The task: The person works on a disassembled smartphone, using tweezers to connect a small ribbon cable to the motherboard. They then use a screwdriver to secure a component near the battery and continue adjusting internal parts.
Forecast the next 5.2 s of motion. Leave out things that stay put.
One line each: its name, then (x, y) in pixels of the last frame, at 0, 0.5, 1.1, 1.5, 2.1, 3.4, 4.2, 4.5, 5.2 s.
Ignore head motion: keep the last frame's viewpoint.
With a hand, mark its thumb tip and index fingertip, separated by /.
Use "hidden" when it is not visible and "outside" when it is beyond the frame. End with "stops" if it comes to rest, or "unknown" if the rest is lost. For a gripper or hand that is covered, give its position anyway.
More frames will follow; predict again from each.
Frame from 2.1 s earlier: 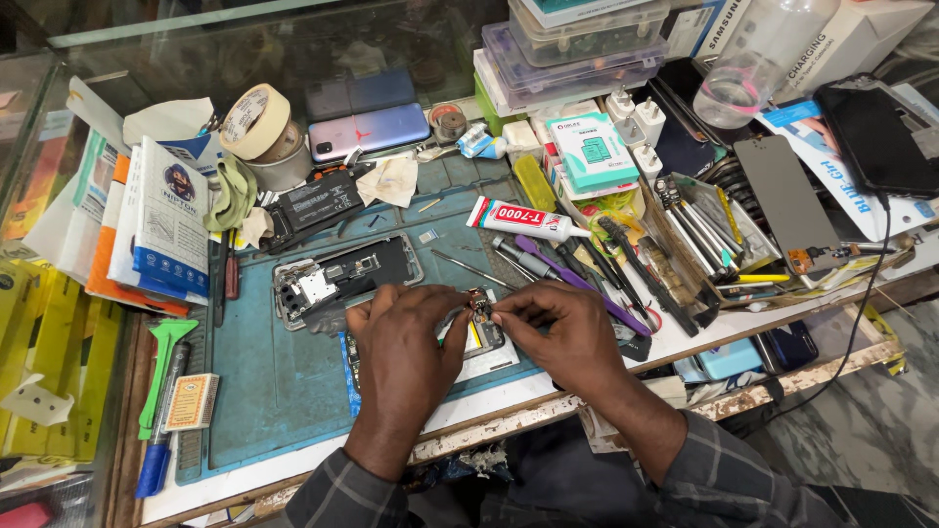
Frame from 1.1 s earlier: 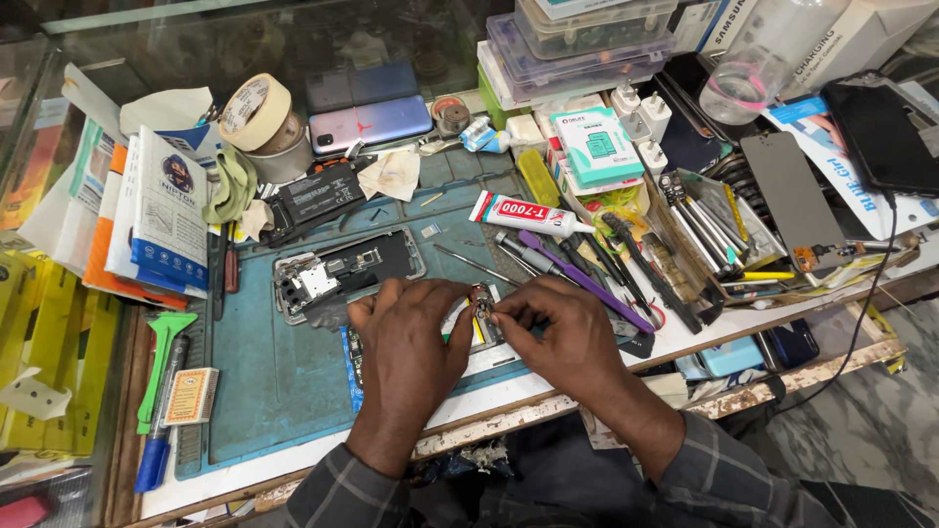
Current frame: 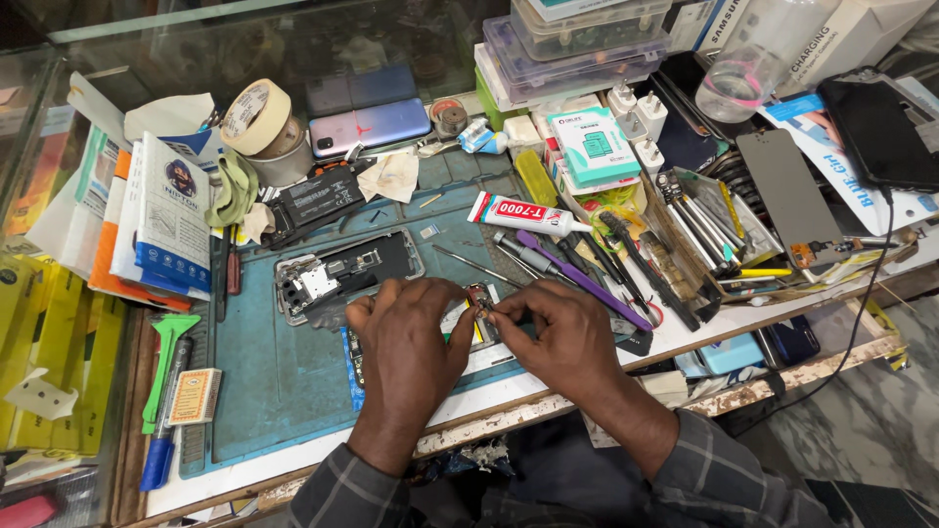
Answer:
flat white and blue packet: (474, 362) (474, 362) (474, 362) (474, 362) (468, 368) (451, 368) (446, 358) stops
left hand: (474, 314)/(462, 299) (475, 314)/(469, 297) (475, 315)/(465, 299) (470, 316)/(467, 304) (464, 335)/(469, 304) (445, 360)/(453, 282) (439, 321)/(454, 296) stops

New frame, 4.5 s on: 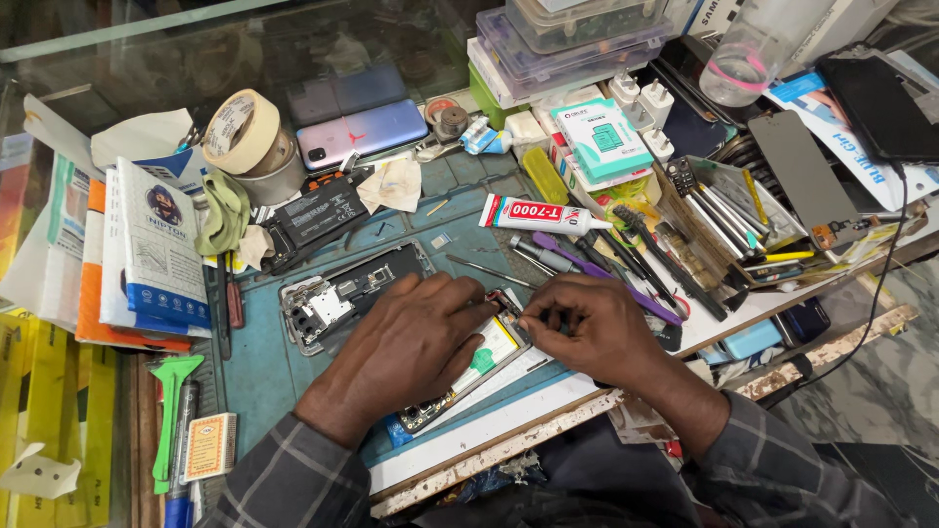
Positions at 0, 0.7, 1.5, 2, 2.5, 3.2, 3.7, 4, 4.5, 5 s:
metal tweezers: (533, 261) (533, 261) (533, 261) (533, 261) (549, 271) (580, 271) (586, 286) (582, 306) (586, 296) (590, 295)
right hand: (525, 328)/(532, 317) (520, 333)/(532, 318) (517, 327)/(519, 313) (521, 327)/(527, 309) (568, 296)/(579, 282) (572, 297)/(578, 259) (558, 308)/(575, 277) (553, 321)/(568, 294) (557, 316)/(571, 288) (561, 314)/(574, 289)

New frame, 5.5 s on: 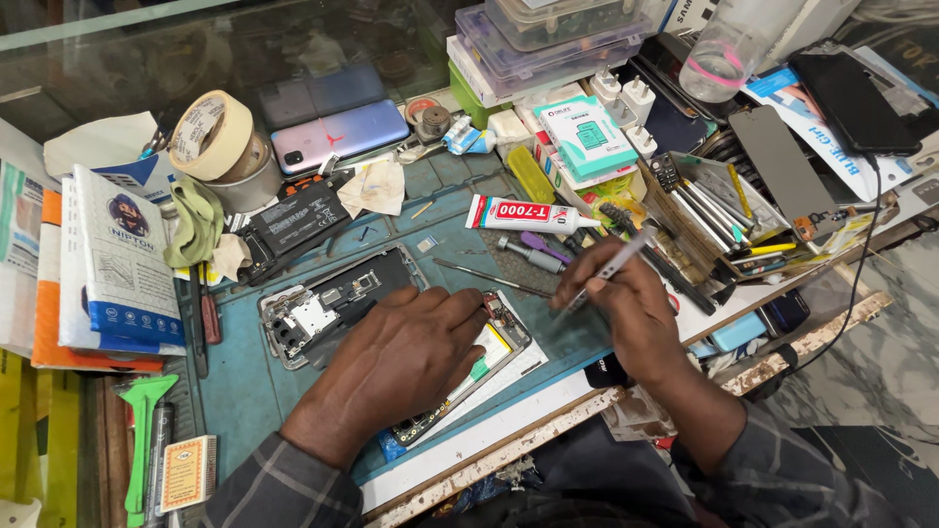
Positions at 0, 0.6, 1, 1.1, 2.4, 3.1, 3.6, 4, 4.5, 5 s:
metal tweezers: (605, 274) (532, 306) (533, 308) (532, 309) (533, 323) (535, 318) (537, 320) (543, 331) (533, 360) (536, 329)
right hand: (583, 286)/(574, 280) (514, 332)/(501, 301) (516, 334)/(504, 303) (515, 334)/(504, 305) (513, 337)/(491, 305) (520, 331)/(489, 306) (512, 334)/(505, 311) (517, 338)/(528, 326) (531, 357)/(524, 335) (516, 333)/(507, 303)

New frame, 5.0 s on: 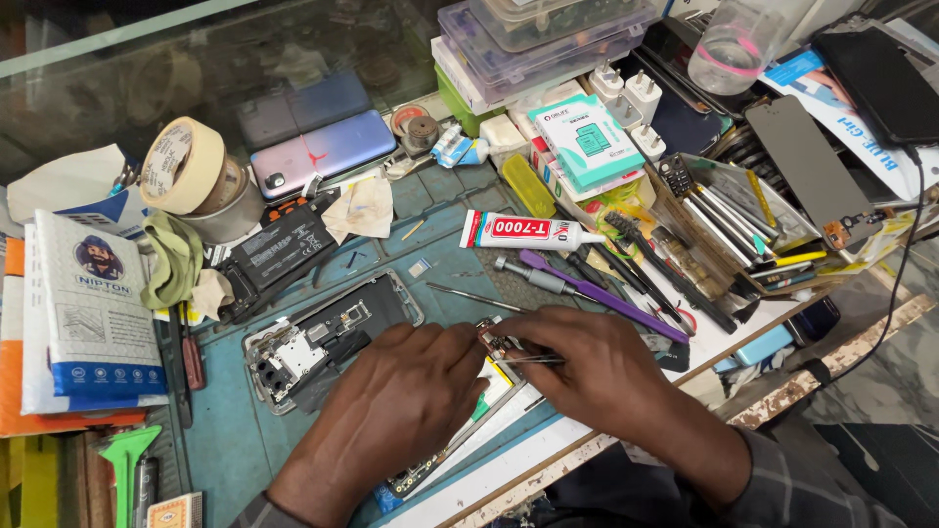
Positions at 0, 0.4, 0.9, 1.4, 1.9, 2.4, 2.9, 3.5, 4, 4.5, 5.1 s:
metal tweezers: (537, 359) (530, 358) (525, 364) (529, 359) (524, 356) (530, 352) (523, 357) (537, 363) (545, 361) (541, 363) (555, 331)
left hand: (479, 387)/(479, 361) (480, 386)/(478, 361) (483, 383)/(483, 348) (473, 379)/(453, 361) (496, 429)/(461, 332) (487, 435)/(471, 343) (485, 445)/(468, 346) (492, 448)/(472, 348) (490, 442)/(466, 344) (486, 440)/(465, 345) (487, 464)/(474, 360)
right hand: (517, 364)/(506, 332) (516, 367)/(496, 335) (516, 372)/(495, 339) (516, 374)/(492, 346) (530, 366)/(490, 338) (537, 358)/(501, 353) (541, 357)/(504, 352) (553, 365)/(503, 352) (541, 362)/(503, 352) (532, 365)/(498, 345) (540, 352)/(522, 334)

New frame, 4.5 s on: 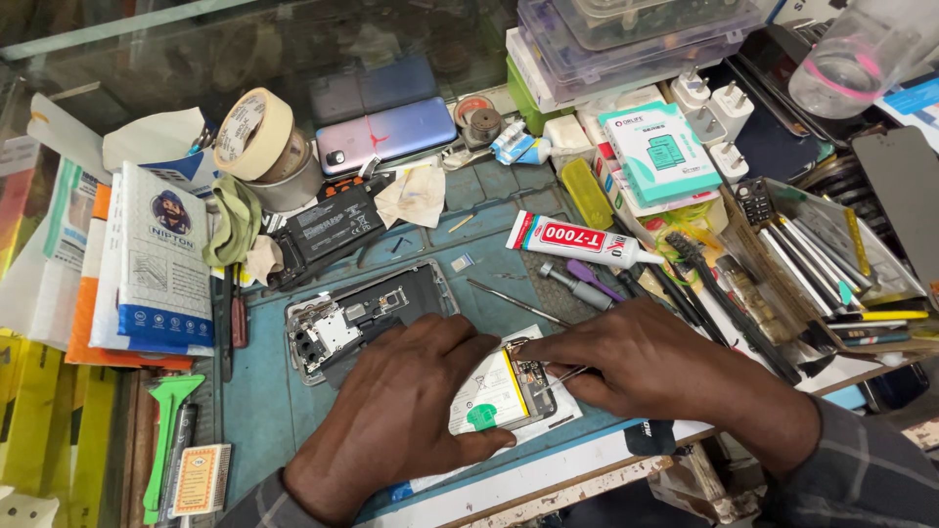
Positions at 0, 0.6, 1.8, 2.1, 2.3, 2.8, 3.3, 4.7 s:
opened smartphone with white battery: (474, 402) (474, 413) (466, 423) (464, 426) (465, 425) (469, 423) (469, 425) (470, 414)
metal tweezers: (568, 377) (587, 347) (561, 354) (558, 351) (556, 349) (557, 362) (564, 373) (559, 387)
left hand: (499, 446)/(492, 346) (496, 469)/(498, 364) (485, 477)/(498, 381) (489, 476)/(504, 381) (488, 477)/(503, 384) (491, 478)/(503, 383) (489, 479)/(505, 380) (493, 475)/(505, 373)
right hand: (558, 377)/(526, 352) (568, 366)/(552, 345) (533, 374)/(530, 361) (526, 365)/(525, 354) (525, 363)/(526, 351) (535, 381)/(535, 366) (548, 392)/(545, 376) (573, 391)/(548, 380)

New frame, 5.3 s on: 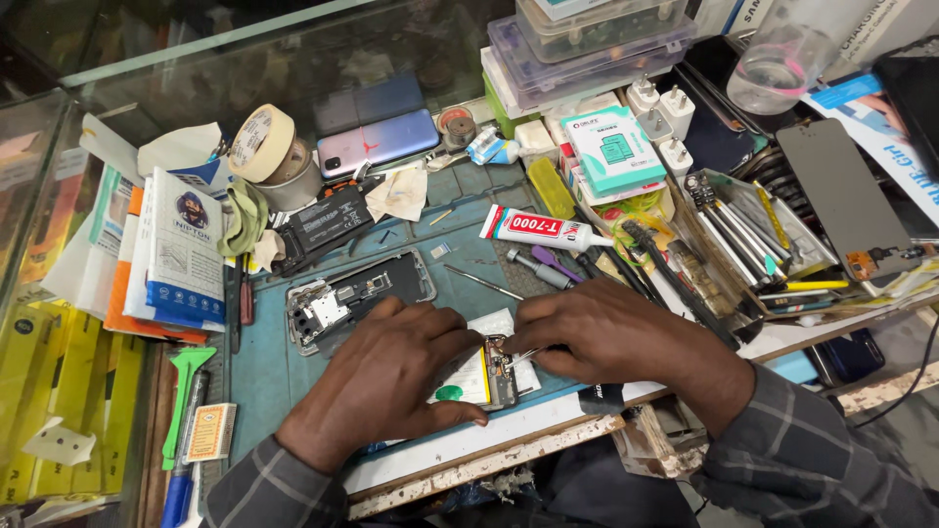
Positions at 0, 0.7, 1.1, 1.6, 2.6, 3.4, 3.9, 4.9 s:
opened smartphone with white battery: (448, 377) (457, 381) (461, 383) (463, 384) (450, 390) (438, 394) stops
metal tweezers: (525, 355) (535, 355) (535, 353) (535, 352) (543, 343) (552, 325) (548, 329) (591, 339)
left hand: (481, 425)/(473, 346) (482, 417)/(483, 343) (493, 426)/(491, 352) (502, 429)/(491, 356) (471, 441)/(462, 343) (431, 442)/(413, 362) (433, 444)/(409, 361) (431, 458)/(411, 366)
right hand: (543, 359)/(511, 349) (550, 359)/(513, 352) (550, 360)/(513, 351) (551, 359)/(514, 350) (545, 359)/(514, 349) (545, 343)/(540, 325) (553, 343)/(544, 320) (531, 416)/(559, 408)

